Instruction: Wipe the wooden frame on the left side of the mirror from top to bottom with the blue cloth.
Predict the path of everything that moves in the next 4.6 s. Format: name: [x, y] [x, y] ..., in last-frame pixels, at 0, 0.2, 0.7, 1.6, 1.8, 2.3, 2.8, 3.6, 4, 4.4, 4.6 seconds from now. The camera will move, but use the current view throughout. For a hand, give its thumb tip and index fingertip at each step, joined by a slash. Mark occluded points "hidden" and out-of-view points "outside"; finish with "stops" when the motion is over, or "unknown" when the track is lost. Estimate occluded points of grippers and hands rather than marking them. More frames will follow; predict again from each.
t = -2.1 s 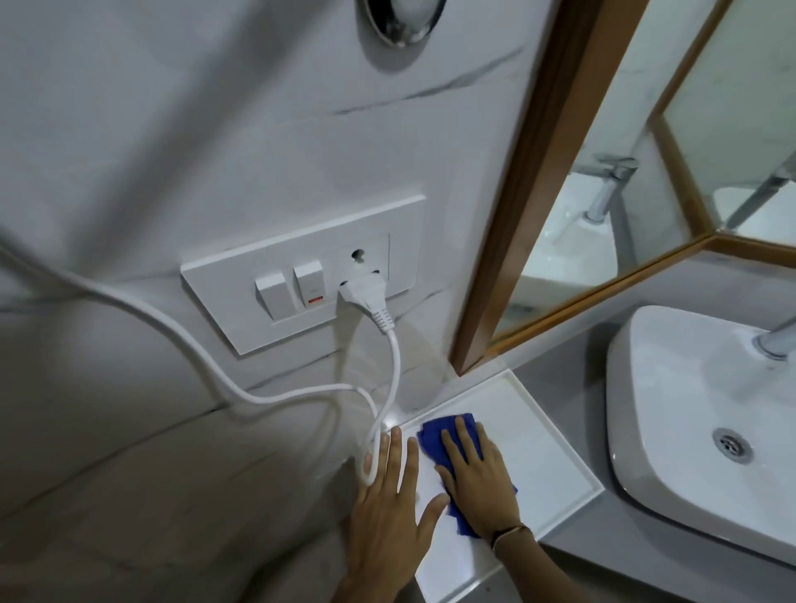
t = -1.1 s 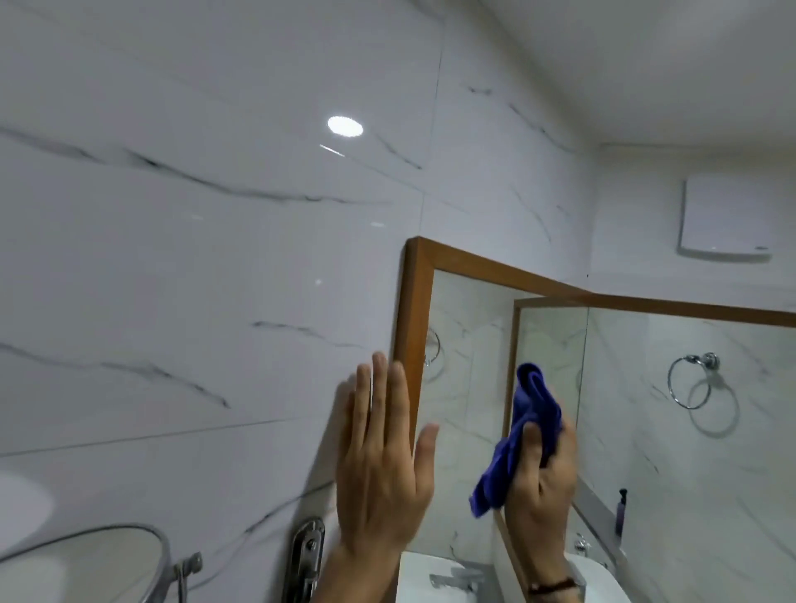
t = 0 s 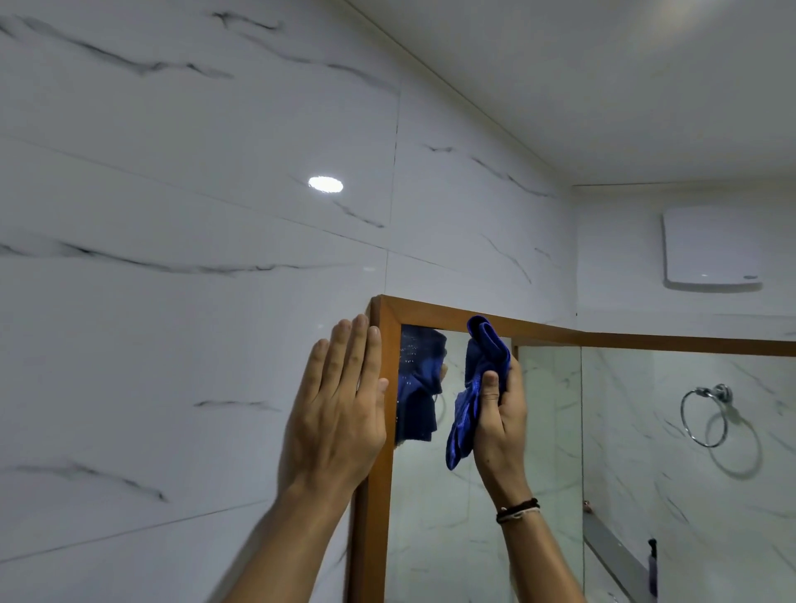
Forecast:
blue cloth: [475, 385] [466, 382] [440, 384] [413, 348] [447, 376] [410, 351] [412, 362] [408, 464] [411, 393] [407, 427] [408, 396]
left hand: [379, 379]/[362, 325] [378, 381]/[361, 328] [377, 380]/[362, 330] [372, 387]/[356, 337] [373, 389]/[358, 340] [372, 388]/[357, 340] [372, 394]/[355, 346] [368, 424]/[351, 375] [367, 448]/[349, 396] [367, 455]/[350, 406] [364, 469]/[348, 419]
right hand: [490, 370]/[486, 345] [470, 369]/[478, 336] [457, 370]/[467, 341] [416, 376]/[424, 338] [448, 368]/[461, 341] [408, 382]/[416, 339] [403, 395]/[414, 352] [395, 501]/[403, 445] [404, 427]/[429, 386] [399, 438]/[410, 398] [403, 441]/[415, 401]

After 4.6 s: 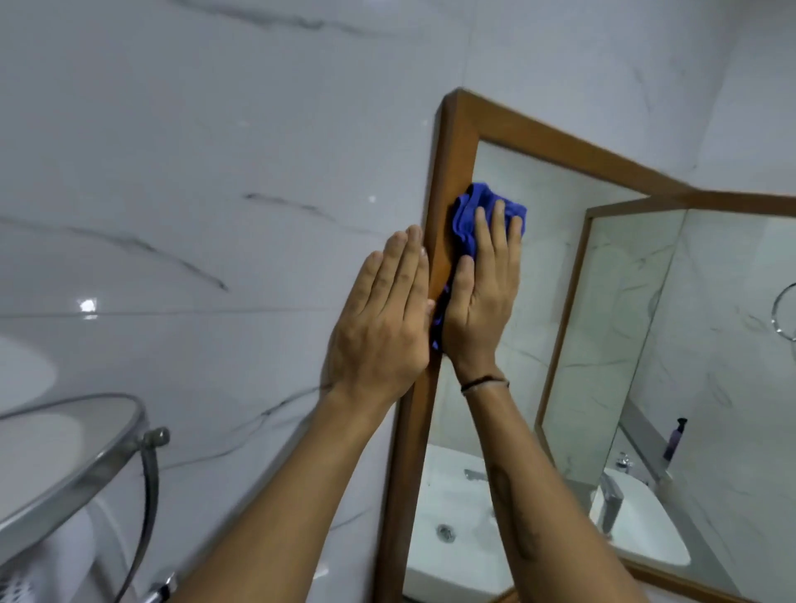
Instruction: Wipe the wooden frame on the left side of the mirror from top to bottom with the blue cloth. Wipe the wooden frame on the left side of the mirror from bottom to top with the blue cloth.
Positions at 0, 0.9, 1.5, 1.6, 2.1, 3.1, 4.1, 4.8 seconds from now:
blue cloth: [478, 226] [424, 528] [416, 560] [428, 515] [417, 570] outside [464, 599] outside
left hand: [423, 293]/[409, 241] [399, 439]/[388, 400] [391, 512]/[378, 473] [391, 518]/[378, 478] [388, 552]/[369, 520] [384, 602]/[366, 563] outside/[365, 572] outside/[365, 574]
right hand: [466, 274]/[484, 234] [409, 552]/[428, 509] [402, 580]/[424, 539] [417, 527]/[435, 487] [403, 592]/[425, 553] [478, 599]/[485, 590] outside/[492, 596] outside

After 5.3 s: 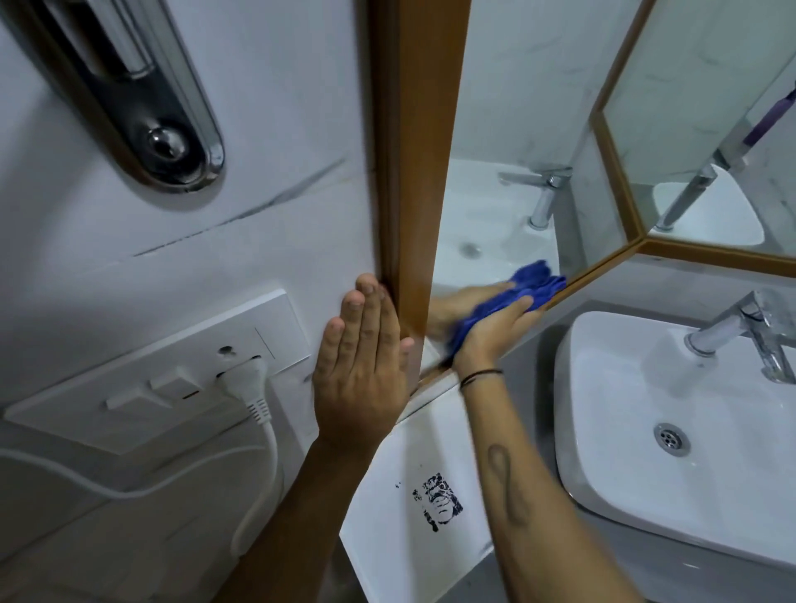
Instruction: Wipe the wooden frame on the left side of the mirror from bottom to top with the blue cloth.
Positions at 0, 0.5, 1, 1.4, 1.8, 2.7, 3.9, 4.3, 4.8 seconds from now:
blue cloth: [504, 301] [450, 333] [486, 172] hidden hidden hidden outside [485, 104] [432, 339]
left hand: [399, 330]/[364, 288] [394, 320]/[356, 274] [398, 160]/[328, 27] unknown
right hand: [528, 301]/[542, 293] [427, 351]/[467, 320] [442, 220]/[473, 133] unknown

